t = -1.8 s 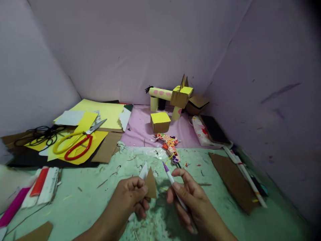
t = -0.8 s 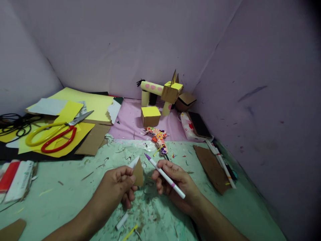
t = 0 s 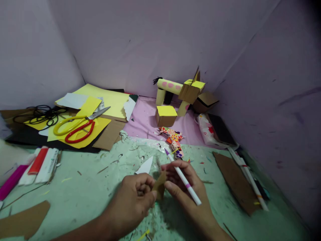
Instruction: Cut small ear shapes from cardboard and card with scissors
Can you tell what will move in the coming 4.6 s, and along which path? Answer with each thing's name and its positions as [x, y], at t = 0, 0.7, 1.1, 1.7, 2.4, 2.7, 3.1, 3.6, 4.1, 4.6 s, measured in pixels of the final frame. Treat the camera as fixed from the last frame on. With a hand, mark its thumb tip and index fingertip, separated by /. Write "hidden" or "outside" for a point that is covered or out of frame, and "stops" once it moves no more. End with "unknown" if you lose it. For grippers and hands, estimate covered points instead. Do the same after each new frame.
brown cardboard ear shape: [160, 184] [160, 178] [160, 178] [161, 182] [161, 181] [160, 182] [161, 182] [144, 154] [136, 148] [114, 177]
white marker with purple and pink tips: [183, 178] [213, 174] [199, 188] [198, 189] [199, 188] [205, 183] [206, 184] [184, 187] [161, 221] [147, 179]
left hand: [159, 191]/[156, 195] [157, 185]/[151, 201] [156, 186]/[151, 202] [156, 190]/[149, 206] [156, 190]/[149, 205] [156, 190]/[148, 206] [156, 190]/[149, 205] [147, 164]/[146, 179] [136, 155]/[129, 168] [110, 188]/[126, 185]
right hand: [168, 179]/[172, 168] [202, 169]/[192, 166] [176, 182]/[176, 182] [177, 184]/[174, 184] [177, 183]/[175, 183] [182, 178]/[180, 176] [182, 177]/[179, 177] [182, 177]/[180, 198] [152, 225]/[143, 225] [153, 177]/[152, 184]

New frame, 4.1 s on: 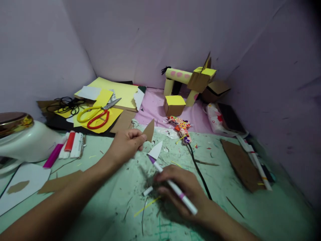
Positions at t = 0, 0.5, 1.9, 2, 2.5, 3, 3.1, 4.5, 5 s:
brown cardboard ear shape: [149, 131] [137, 143] [125, 124] [125, 124] [136, 129] [154, 141] [162, 149] [172, 155] [171, 157]
white marker with purple and pink tips: [172, 185] [159, 156] [166, 173] [165, 172] [164, 174] [178, 167] [189, 171] [205, 170] [205, 168]
left hand: [150, 136]/[144, 146] [136, 151]/[147, 150] [126, 130]/[125, 131] [127, 131]/[125, 131] [137, 138]/[137, 142] [153, 146]/[151, 156] [160, 155]/[157, 166] [167, 165]/[166, 179] [166, 167]/[163, 179]
right hand: [165, 188]/[158, 187] [164, 155]/[164, 160] [158, 174]/[152, 170] [157, 173]/[151, 168] [152, 175]/[148, 170] [176, 155]/[173, 141] [186, 158]/[188, 136] [187, 164]/[183, 164] [188, 161]/[183, 160]

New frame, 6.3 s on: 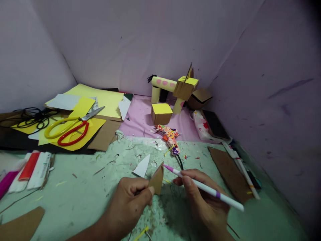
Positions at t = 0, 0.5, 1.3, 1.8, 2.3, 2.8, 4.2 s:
brown cardboard ear shape: [157, 179] [154, 173] [140, 166] [140, 166] [140, 166] [140, 166] [146, 165]
white marker with purple and pink tips: [203, 187] [199, 187] [168, 177] [178, 178] [159, 179] [156, 180] [185, 173]
white card ear shape: [142, 167] [142, 167] [142, 167] [142, 167] [142, 167] [142, 167] [152, 164]
left hand: [151, 189]/[146, 209] [153, 181]/[148, 201] [156, 198]/[149, 211] [170, 205]/[164, 221] [137, 165]/[149, 165] [140, 174]/[150, 173] [142, 171]/[140, 169]
right hand: [184, 177]/[180, 175] [181, 176]/[178, 162] [165, 180]/[176, 180] [186, 170]/[180, 158] [167, 184]/[152, 175] [168, 186]/[156, 177] [172, 167]/[177, 163]

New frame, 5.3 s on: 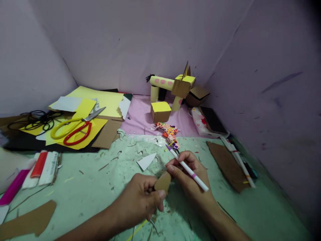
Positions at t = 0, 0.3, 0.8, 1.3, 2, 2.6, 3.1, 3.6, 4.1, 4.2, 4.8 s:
brown cardboard ear shape: [163, 182] [158, 172] [160, 169] [162, 170] [163, 171] [163, 174] [164, 177] stops
white marker with purple and pink tips: [188, 169] [214, 171] [203, 193] [199, 196] [198, 196] [201, 189] [204, 188] [204, 189] [205, 185] [209, 181] [206, 186]
left hand: [169, 191]/[162, 205] [163, 179]/[158, 196] [162, 179]/[158, 192] [164, 181]/[158, 198] [163, 183]/[158, 200] [164, 183]/[157, 201] [165, 186]/[156, 205] stops
right hand: [168, 165]/[178, 163] [205, 159]/[197, 168] [172, 179]/[168, 180] [170, 183]/[168, 188] [171, 185]/[168, 184] [174, 179]/[171, 178] [175, 176]/[173, 174] [176, 177]/[174, 176] [178, 172]/[177, 173] [182, 170]/[180, 169] [180, 170]/[178, 170]

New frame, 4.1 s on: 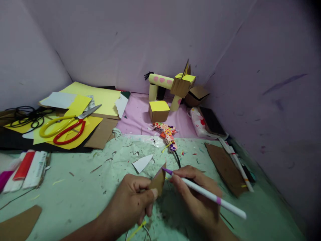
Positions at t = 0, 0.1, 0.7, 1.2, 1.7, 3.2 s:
brown cardboard ear shape: [158, 181] [159, 180] [158, 181] [158, 180] [158, 177] [154, 192]
white marker with purple and pink tips: [203, 191] [208, 186] [204, 192] [210, 185] [199, 185] [199, 183]
left hand: [159, 190]/[150, 209] [159, 189]/[149, 209] [158, 190]/[150, 210] [158, 190]/[149, 209] [161, 187]/[151, 204] [158, 191]/[158, 195]
right hand: [175, 176]/[174, 177] [179, 174]/[177, 173] [177, 174]/[175, 174] [180, 170]/[178, 169] [180, 164]/[175, 156] [173, 176]/[167, 179]

